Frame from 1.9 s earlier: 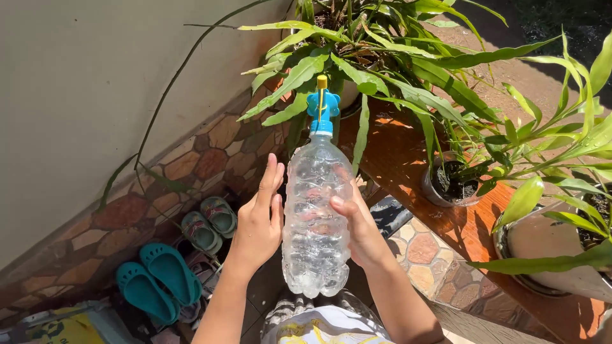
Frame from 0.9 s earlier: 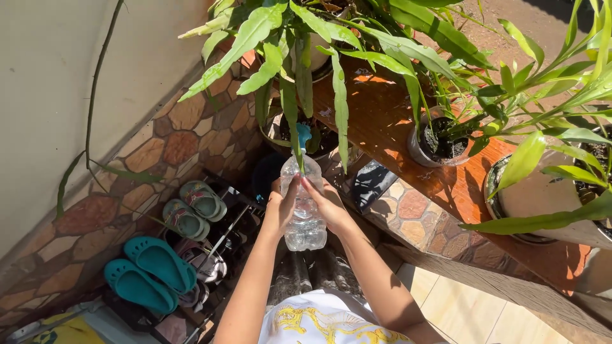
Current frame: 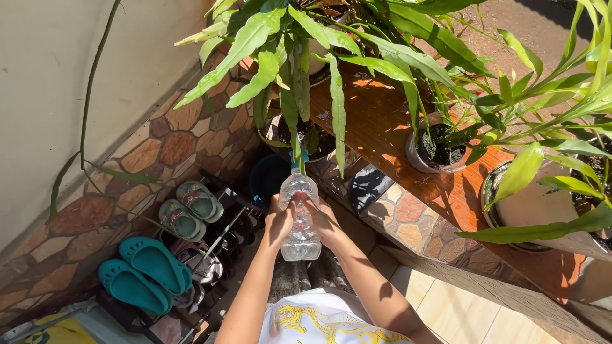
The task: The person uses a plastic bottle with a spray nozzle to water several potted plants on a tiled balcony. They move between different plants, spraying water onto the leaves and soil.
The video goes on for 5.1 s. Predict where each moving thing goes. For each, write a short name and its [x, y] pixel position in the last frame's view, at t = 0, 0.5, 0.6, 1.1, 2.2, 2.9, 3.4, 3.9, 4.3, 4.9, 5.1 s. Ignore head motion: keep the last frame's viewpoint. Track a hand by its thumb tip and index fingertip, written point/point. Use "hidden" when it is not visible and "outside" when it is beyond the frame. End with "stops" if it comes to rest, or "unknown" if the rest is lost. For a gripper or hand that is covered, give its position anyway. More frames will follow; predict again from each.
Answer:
clear plastic bottle with blue sprinkler nozzle: [300, 210] [308, 211] [308, 208] [296, 197] [307, 200] [301, 200] [298, 196] [320, 215] [362, 248] outside outside
left hand: [296, 196]/[282, 196] [306, 196]/[288, 194] [307, 195]/[288, 193] [294, 182]/[276, 182] [299, 191]/[288, 185] [300, 183]/[283, 186] [293, 180]/[278, 180] [323, 202]/[303, 193] [369, 240]/[349, 220] outside/[468, 315] outside
right hand: [301, 191]/[304, 195] [311, 199]/[318, 202] [312, 197]/[318, 199] [296, 182]/[295, 187] [298, 188]/[311, 185] [304, 188]/[302, 179] [296, 179]/[297, 180] [326, 207]/[321, 203] [370, 234]/[372, 227] outside/[494, 332] outside

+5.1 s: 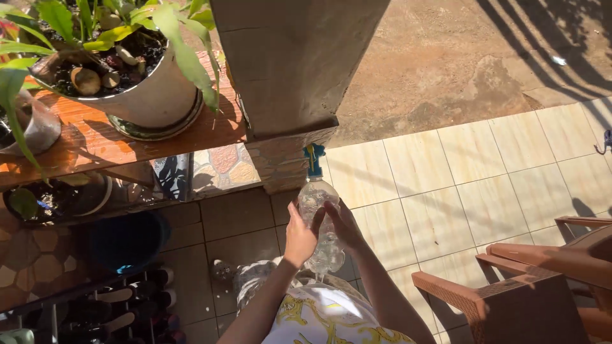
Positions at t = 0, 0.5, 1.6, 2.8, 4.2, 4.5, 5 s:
clear plastic bottle with blue sprinkler nozzle: [320, 219] [413, 146] outside outside outside outside outside
left hand: [324, 209]/[301, 199] [421, 132]/[391, 129] outside outside outside outside outside
right hand: [325, 201]/[326, 192] [424, 127]/[411, 128] outside outside outside outside outside

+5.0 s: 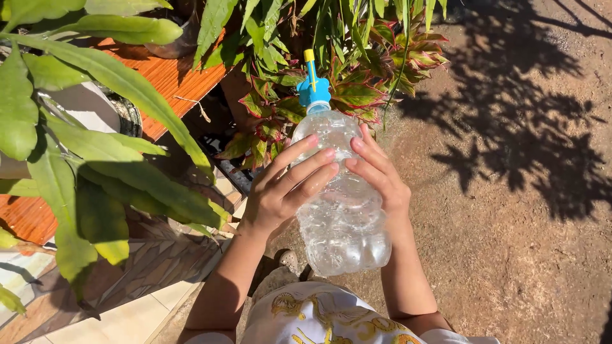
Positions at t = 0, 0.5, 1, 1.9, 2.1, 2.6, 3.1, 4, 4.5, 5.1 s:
clear plastic bottle with blue sprinkler nozzle: [336, 183] [349, 185] [414, 167] [484, 87] [513, 66] [570, 28] [575, 29] [469, 111] [462, 109] [472, 105]
left hand: [329, 175]/[341, 166] [342, 172]/[352, 162] [400, 153]/[431, 138] [475, 74]/[506, 53] [499, 51]/[535, 30] [573, 20]/[601, 2] [570, 25]/[607, 15] [495, 98]/[456, 99] [477, 104]/[442, 103] [486, 106]/[452, 102]
right hand: [342, 189]/[346, 160] [356, 201]/[356, 160] [438, 185]/[435, 137] [470, 96]/[502, 69] [511, 70]/[535, 44] [566, 31]/[592, 15] outside [474, 112]/[455, 110] [469, 99]/[459, 105] [480, 98]/[470, 93]

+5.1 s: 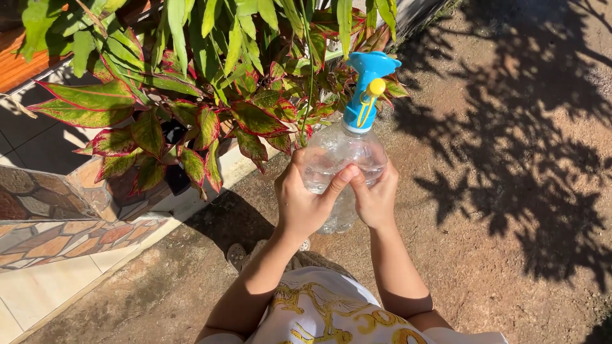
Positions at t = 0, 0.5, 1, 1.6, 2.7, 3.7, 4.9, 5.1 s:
clear plastic bottle with blue sprinkler nozzle: [342, 164] [320, 179] [309, 202] [291, 199] [254, 256] [250, 253] [226, 285] [195, 265]
left hand: [351, 171]/[323, 154] [319, 173]/[304, 164] [309, 184]/[293, 183] [288, 189]/[277, 184] [240, 270]/[228, 246] [240, 262]/[222, 226] [212, 289]/[200, 276] [176, 285]/[171, 244]
right hand: [351, 159]/[353, 146] [332, 170]/[334, 149] [325, 192]/[325, 183] [296, 188]/[308, 176] [277, 235]/[291, 222] [253, 234]/[272, 205] [235, 261]/[265, 246] [194, 251]/[230, 203]

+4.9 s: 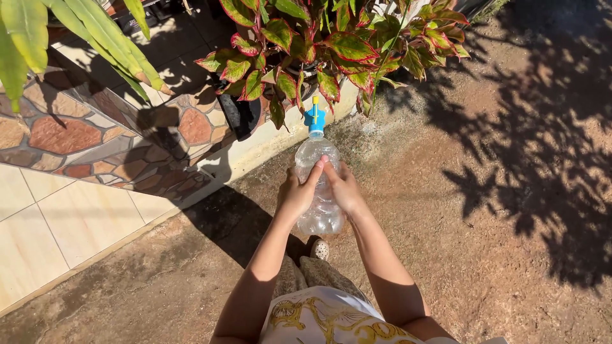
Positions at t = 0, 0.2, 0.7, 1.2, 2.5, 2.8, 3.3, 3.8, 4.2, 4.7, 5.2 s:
clear plastic bottle with blue sprinkler nozzle: [318, 180] [324, 125] [303, 105] [288, 130] [372, 182] [443, 106] [457, 79] [465, 62] [473, 43] [410, 60] [352, 166]
left hand: [324, 161]/[295, 171] [332, 114]/[300, 115] [310, 95]/[277, 96] [288, 121]/[263, 124] [389, 164]/[351, 167] [472, 84]/[414, 81] [478, 66]/[427, 54] [486, 50]/[451, 48] [488, 34]/[448, 18] [426, 46]/[375, 42] [369, 144]/[331, 151]
right hand: [328, 158]/[342, 163] [335, 103]/[350, 87] [315, 78]/[323, 52] [296, 106]/[309, 89] [384, 159]/[388, 174] [466, 81]/[458, 86] [483, 58]/[478, 47] [494, 42]/[503, 45] [512, 18]/[487, 30] [438, 36]/[434, 33] [367, 140]/[374, 155]

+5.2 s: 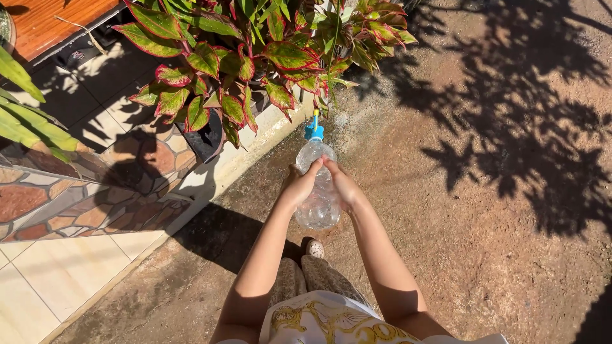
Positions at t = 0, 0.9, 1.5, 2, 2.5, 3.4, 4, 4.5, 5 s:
clear plastic bottle with blue sprinkler nozzle: [317, 179] [312, 79] [284, 131] [304, 190] [278, 132] [244, 145] [314, 180] [434, 99] [512, 47]
left hand: [325, 157]/[294, 167] [313, 76]/[275, 46] [290, 115]/[255, 111] [312, 171]/[280, 179] [272, 124]/[252, 113] [244, 134]/[217, 121] [327, 166]/[290, 161] [459, 93]/[399, 75] [546, 40]/[471, 19]
right hand: [326, 151]/[339, 161] [335, 49]/[319, 35] [291, 101]/[311, 103] [319, 161]/[321, 169] [285, 107]/[303, 89] [249, 117]/[280, 114] [328, 155]/[338, 163] [454, 77]/[439, 65] [556, 19]/outside

